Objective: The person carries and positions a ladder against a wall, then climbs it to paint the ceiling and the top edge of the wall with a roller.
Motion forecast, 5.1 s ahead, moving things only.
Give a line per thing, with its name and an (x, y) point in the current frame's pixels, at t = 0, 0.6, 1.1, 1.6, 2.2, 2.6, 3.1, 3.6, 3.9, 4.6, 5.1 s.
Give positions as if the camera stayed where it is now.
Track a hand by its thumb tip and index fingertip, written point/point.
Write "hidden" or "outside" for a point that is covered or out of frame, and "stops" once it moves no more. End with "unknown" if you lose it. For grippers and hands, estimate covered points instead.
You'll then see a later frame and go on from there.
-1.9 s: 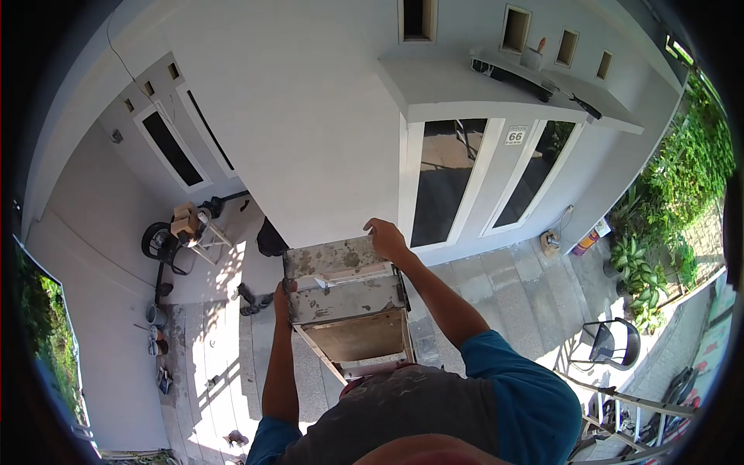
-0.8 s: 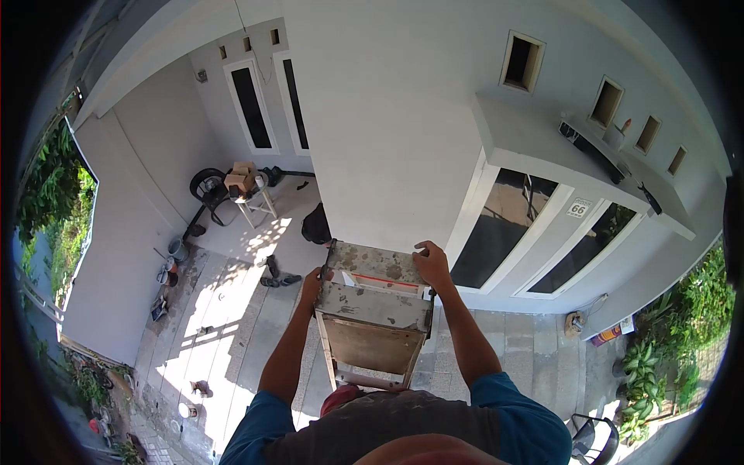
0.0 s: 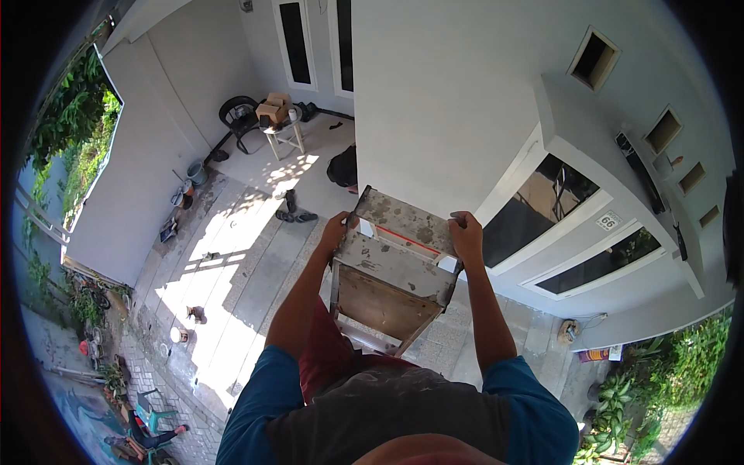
left hand: (359, 219)/(355, 219) (360, 224)/(358, 223) (357, 230)/(358, 226) (360, 234)/(359, 231) (369, 215)/(365, 215) stops
right hand: (452, 222)/(453, 215) (456, 220)/(457, 217) (455, 223)/(455, 224) (460, 226)/(467, 218) (464, 230)/(470, 220) (463, 227)/(465, 224) (463, 221)/(461, 225) stops

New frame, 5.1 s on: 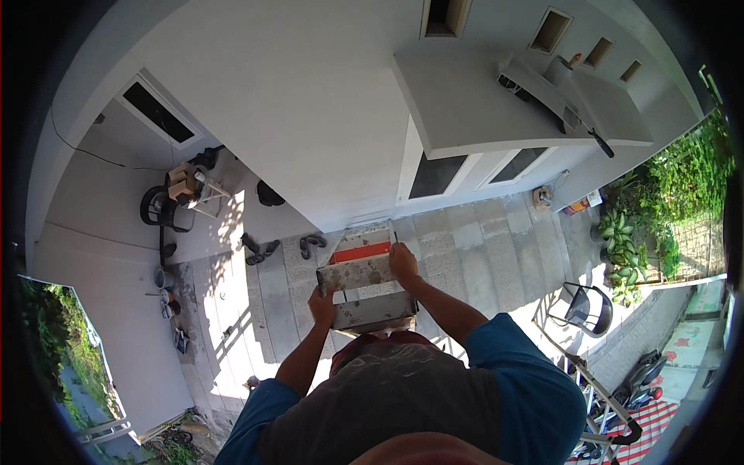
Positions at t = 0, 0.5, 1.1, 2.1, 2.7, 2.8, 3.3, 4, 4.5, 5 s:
paint tray coated in pale grey paint: (539, 91) (539, 91) (539, 91) (539, 91) (538, 92) (538, 92) (536, 93) (522, 85) stops
long paint roller with black handle: (574, 115) (574, 115) (574, 115) (574, 115) (575, 117) (575, 118) (570, 124) (550, 120) (544, 115) (544, 115)
left hand: (333, 287)/(326, 286) (332, 286)/(327, 286) (336, 276)/(324, 258) (456, 150)/(455, 134) stops
right hand: (392, 248)/(393, 250) (392, 247)/(394, 250) (397, 250)/(399, 249) (545, 147)/(549, 144) (569, 133)/(571, 132) (570, 131)/(570, 133) (566, 135)/(564, 139) (534, 120)/(539, 125) (532, 111)/(538, 115) (559, 109)/(566, 116)

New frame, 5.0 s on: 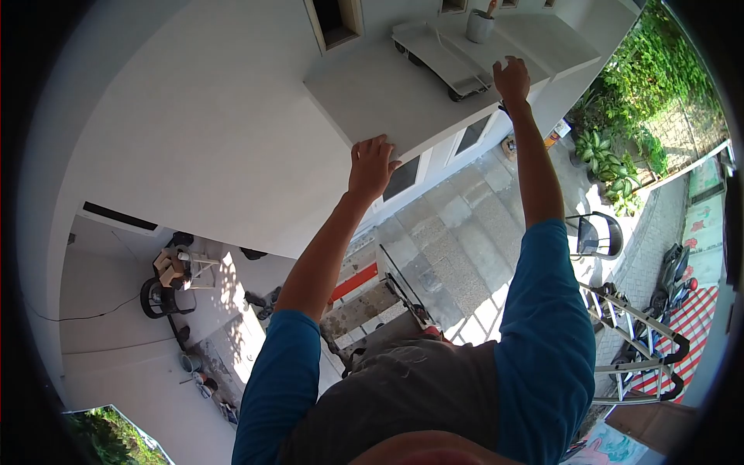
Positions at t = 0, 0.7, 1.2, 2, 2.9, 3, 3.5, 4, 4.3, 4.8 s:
paint tray coated in pale grey paint: (441, 59) (441, 59) (441, 59) (439, 60) (397, 80) (393, 82) stops
long paint roller with black handle: (480, 84) (484, 84) (481, 83) (476, 83) (443, 99) (439, 102) (435, 104) (435, 110) stops
left hand: (398, 162)/(390, 145) (398, 162)/(391, 145) (398, 162)/(391, 144) (398, 162)/(391, 146) (397, 163)/(390, 148) (398, 163)/(390, 147) (397, 163)/(390, 147) (399, 162)/(389, 146) (404, 141)/(388, 128) (412, 148)/(388, 126)
right hand: (493, 69)/(503, 73) (493, 112)/(506, 106) (492, 79)/(489, 85) (485, 81)/(484, 88) (452, 94)/(452, 98) (446, 97)/(445, 101) (442, 99)/(441, 104) (449, 125)/(456, 116) (464, 139)/(463, 128) (459, 141)/(458, 132)

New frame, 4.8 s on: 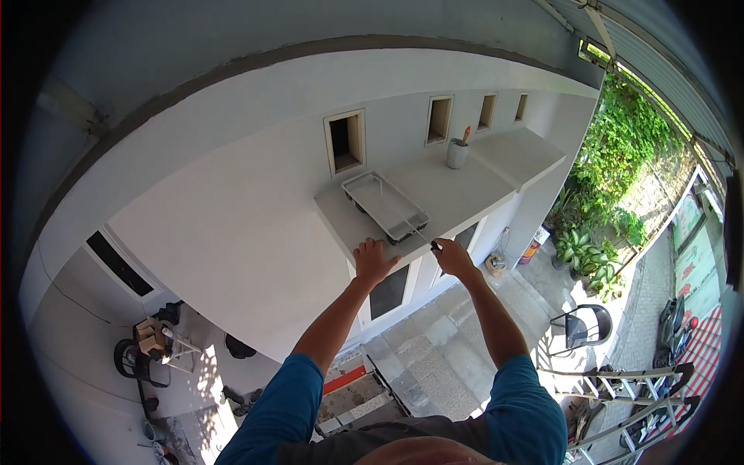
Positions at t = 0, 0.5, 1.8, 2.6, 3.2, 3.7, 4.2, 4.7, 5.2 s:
long paint roller with black handle: (415, 229) (416, 234) (416, 252) (425, 263) (436, 267) (419, 253) (433, 267) (415, 253) (431, 259)
left hand: (399, 259)/(381, 241) (400, 243)/(376, 221) (372, 376)/(364, 361) (372, 388)/(365, 371) stops
right hand: (435, 250)/(435, 243) (435, 258)/(436, 250) (441, 287)/(440, 271) (454, 302)/(452, 285) (470, 311)/(467, 291) (447, 289)/(448, 274) (463, 305)/(462, 287) (443, 287)/(445, 271) (459, 295)/(460, 277)

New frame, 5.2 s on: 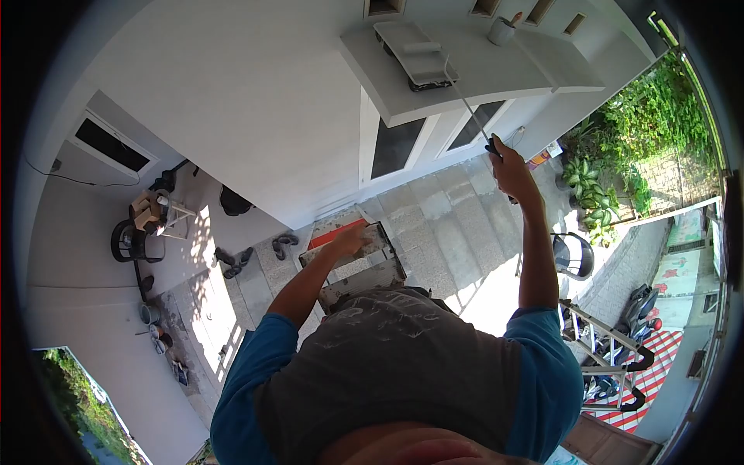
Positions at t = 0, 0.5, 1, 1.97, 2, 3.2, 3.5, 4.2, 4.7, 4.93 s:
long paint roller with black handle: (468, 109) (465, 103) (452, 95) (463, 111) (464, 112) (484, 114) (477, 121) (469, 110) (479, 115) (472, 125)
right hand: (491, 154)/(494, 138) (488, 150)/(490, 134) (475, 135)/(476, 119) (485, 161)/(489, 145) (486, 162)/(490, 146) (516, 176)/(520, 152) (514, 186)/(520, 162) (498, 158)/(500, 137) (500, 178)/(507, 152) (498, 190)/(496, 167)

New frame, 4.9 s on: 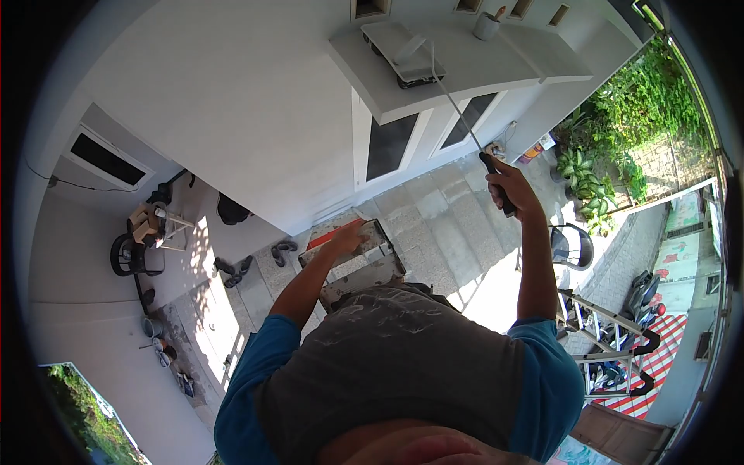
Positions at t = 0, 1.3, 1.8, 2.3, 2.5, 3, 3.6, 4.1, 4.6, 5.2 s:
long paint roller with black handle: (460, 116) (474, 124) (535, 126) (631, 68) (622, 5) hidden hidden hidden outside outside
left hand: (369, 238)/(365, 221) (368, 238)/(363, 221) (368, 239)/(362, 222) (369, 239)/(363, 223) (369, 239)/(363, 223) (369, 240)/(363, 224) (370, 239)/(363, 225) (370, 239)/(362, 225) (338, 102)/(345, 81) outside
right hand: (490, 177)/(486, 156) (485, 202)/(478, 185) (540, 223)/(533, 196) (629, 182)/(622, 150) (633, 75)/(621, 58) outside unknown

